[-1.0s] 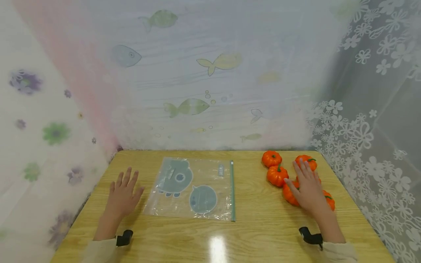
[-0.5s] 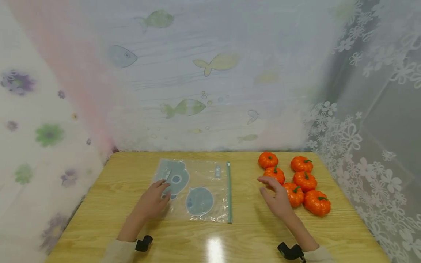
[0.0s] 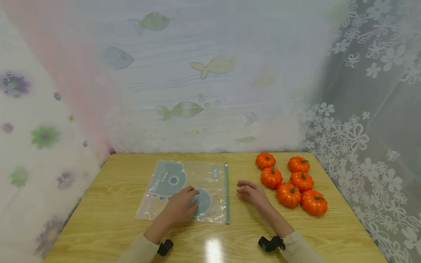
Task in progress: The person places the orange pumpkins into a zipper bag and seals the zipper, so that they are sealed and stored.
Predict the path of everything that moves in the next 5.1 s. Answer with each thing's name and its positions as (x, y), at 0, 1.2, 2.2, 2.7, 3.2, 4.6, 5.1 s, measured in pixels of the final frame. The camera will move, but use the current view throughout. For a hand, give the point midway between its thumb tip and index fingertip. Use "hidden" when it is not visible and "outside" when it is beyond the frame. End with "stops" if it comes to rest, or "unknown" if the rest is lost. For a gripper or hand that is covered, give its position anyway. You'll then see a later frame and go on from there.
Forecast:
clear zipper bag with blue cartoon print: (186, 191) (184, 192) (186, 193) (186, 193) (186, 192) (186, 197) (189, 208)
left hand: (197, 197) (224, 210) (222, 204) (220, 202) (220, 201) (216, 202) (221, 202)
right hand: (238, 184) (227, 166) (223, 172) (222, 170) (222, 169) (221, 180) (221, 194)

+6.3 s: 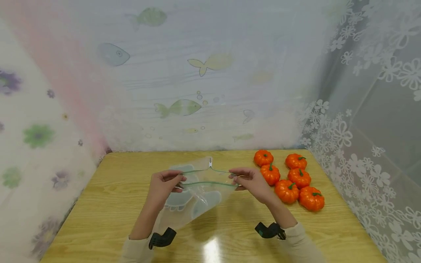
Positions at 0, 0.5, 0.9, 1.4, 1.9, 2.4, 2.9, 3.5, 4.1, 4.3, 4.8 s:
clear zipper bag with blue cartoon print: (194, 194) (197, 190) (197, 188) (190, 186) (193, 180) (194, 182) (189, 186) (184, 183) (178, 181) (177, 181) (174, 178)
left hand: (182, 174) (175, 176) (179, 172) (179, 169) (169, 165) (171, 164) (176, 164) (175, 159) (170, 158) (169, 159) (165, 157)
right hand: (229, 175) (235, 170) (235, 165) (223, 171) (231, 167) (227, 165) (220, 166) (223, 167) (241, 184) (250, 187) (273, 201)

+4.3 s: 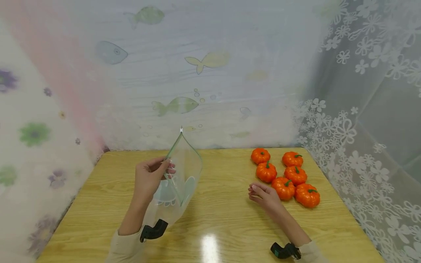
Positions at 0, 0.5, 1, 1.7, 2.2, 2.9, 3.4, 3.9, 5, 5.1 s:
clear zipper bag with blue cartoon print: (176, 181) (173, 178) (171, 180) (169, 180) (170, 186) stops
orange pumpkin: (307, 196) (307, 196) (307, 196) (307, 196) (308, 196) (311, 195) (289, 200) (258, 208) (225, 202) (226, 196)
left hand: (168, 158) (164, 157) (163, 158) (161, 158) (161, 163) stops
right hand: (248, 186) (272, 199) (325, 197) (311, 196) (308, 194) (312, 193) (289, 198) (259, 207) (226, 201) (228, 194)

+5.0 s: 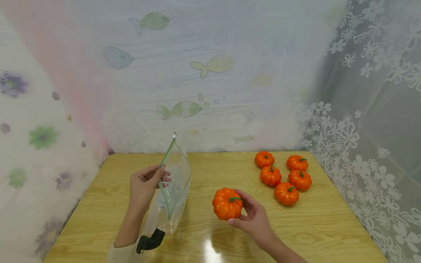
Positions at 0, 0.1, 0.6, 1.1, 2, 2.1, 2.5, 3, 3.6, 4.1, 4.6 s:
clear zipper bag with blue cartoon print: (171, 189) (171, 189) (176, 189) (182, 188) (185, 188) (185, 189) (188, 189) (188, 188) (188, 186) (187, 187) (184, 186)
orange pumpkin: (228, 204) (229, 198) (228, 170) (214, 161) (203, 164) (203, 164) (198, 161) (201, 162) (206, 166) (206, 169) (205, 170)
left hand: (163, 166) (164, 166) (171, 166) (175, 166) (182, 165) (184, 165) (188, 164) (186, 162) (186, 160) stops
right hand: (229, 203) (231, 197) (231, 169) (216, 161) (204, 164) (204, 163) (199, 160) (202, 161) (206, 164) (205, 168) (203, 167)

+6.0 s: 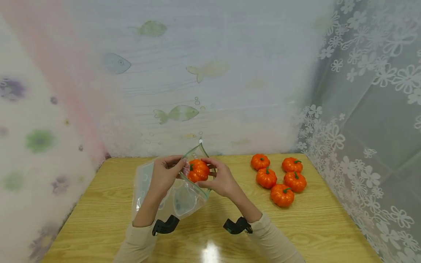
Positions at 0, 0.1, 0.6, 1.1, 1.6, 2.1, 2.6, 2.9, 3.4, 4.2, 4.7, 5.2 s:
clear zipper bag with blue cartoon print: (176, 188) (176, 188) (178, 186) (180, 180) (182, 179) (182, 176) stops
orange pumpkin: (198, 172) (197, 172) (188, 186) (159, 194) (160, 194) (159, 192) stops
left hand: (185, 159) (185, 159) (183, 158) (179, 153) stops
right hand: (196, 170) (196, 171) (197, 170) (207, 158) (222, 167) (241, 178) (271, 180) (281, 181) (278, 189) (279, 192) (283, 193) (279, 196)

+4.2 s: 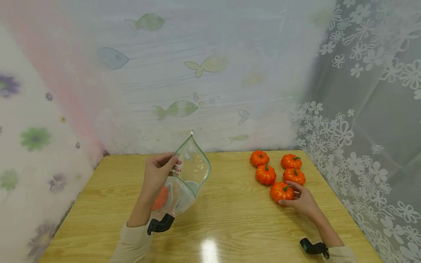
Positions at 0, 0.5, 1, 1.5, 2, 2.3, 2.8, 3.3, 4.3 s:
orange pumpkin: (282, 193) (285, 194) (280, 197) (271, 199) (265, 199) (260, 196) (249, 192) (237, 191) (214, 180)
right hand: (280, 191) (284, 192) (280, 195) (270, 198) (265, 197) (260, 195) (250, 191) (238, 191) (217, 180)

